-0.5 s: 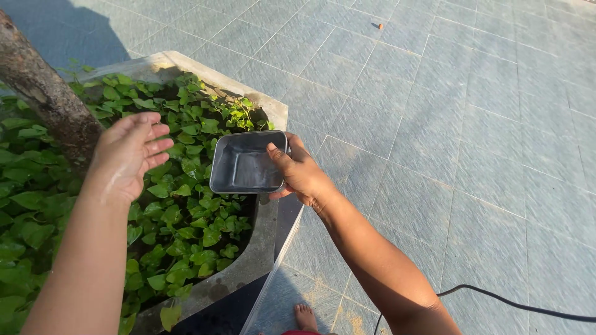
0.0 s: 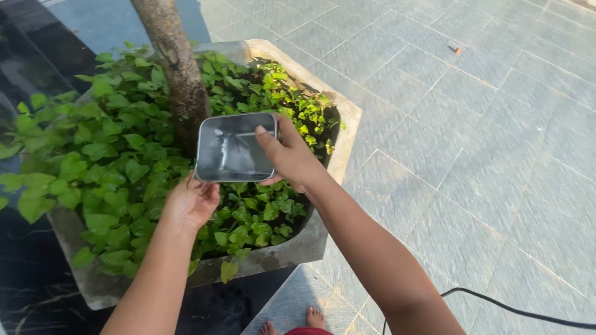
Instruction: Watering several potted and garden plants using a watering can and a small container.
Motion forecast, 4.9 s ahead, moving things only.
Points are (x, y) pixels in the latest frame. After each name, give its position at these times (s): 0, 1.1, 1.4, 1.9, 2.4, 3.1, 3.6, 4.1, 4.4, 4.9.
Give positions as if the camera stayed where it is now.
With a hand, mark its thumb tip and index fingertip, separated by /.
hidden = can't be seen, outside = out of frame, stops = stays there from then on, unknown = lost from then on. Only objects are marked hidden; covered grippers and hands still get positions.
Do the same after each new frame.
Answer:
small rectangular steel container: (237, 148) (202, 162) (187, 142) (253, 149) (228, 152) (176, 133) (168, 141) (199, 150) (166, 159) (149, 165)
left hand: (194, 173)/(205, 174) (149, 194)/(165, 195) (140, 179)/(158, 181) (40, 23)/(79, 26) (173, 137)/(182, 132) (144, 141)/(129, 95) (133, 159)/(116, 111) (163, 170)/(156, 115) (132, 181)/(116, 128) (115, 194)/(108, 135)
right hand: (258, 130)/(264, 118) (216, 140)/(222, 122) (203, 121)/(211, 111) (274, 130)/(277, 121) (260, 133)/(251, 134) (229, 144)/(216, 153) (261, 104)/(251, 113) (244, 158)/(242, 170) (280, 114)/(276, 120) (193, 181)/(188, 190)

